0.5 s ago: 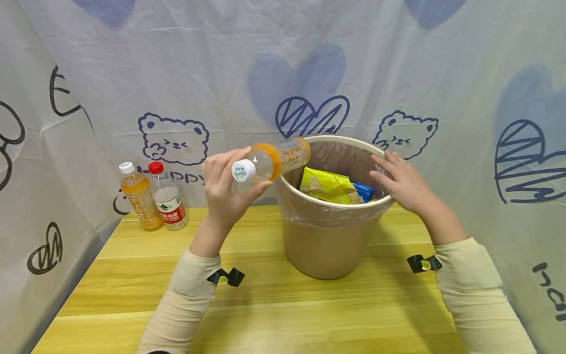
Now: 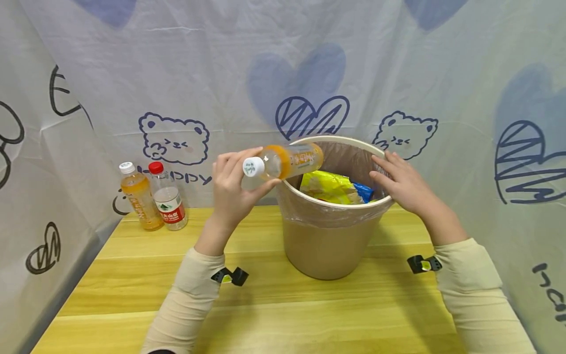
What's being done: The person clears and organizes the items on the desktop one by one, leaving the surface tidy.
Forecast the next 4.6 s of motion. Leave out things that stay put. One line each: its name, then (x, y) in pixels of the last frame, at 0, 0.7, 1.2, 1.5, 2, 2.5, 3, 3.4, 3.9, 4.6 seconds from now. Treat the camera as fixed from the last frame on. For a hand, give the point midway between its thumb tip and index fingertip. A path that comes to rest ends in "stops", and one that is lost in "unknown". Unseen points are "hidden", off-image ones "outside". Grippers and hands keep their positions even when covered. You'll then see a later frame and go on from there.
orange-label bottle with white cap: (289, 160) (301, 165) (304, 172) (305, 173) hidden hidden hidden hidden hidden hidden
left hand: (270, 166) (283, 165) (287, 167) (289, 168) (286, 171) (280, 177) (268, 187) (250, 194) (229, 196) (197, 192)

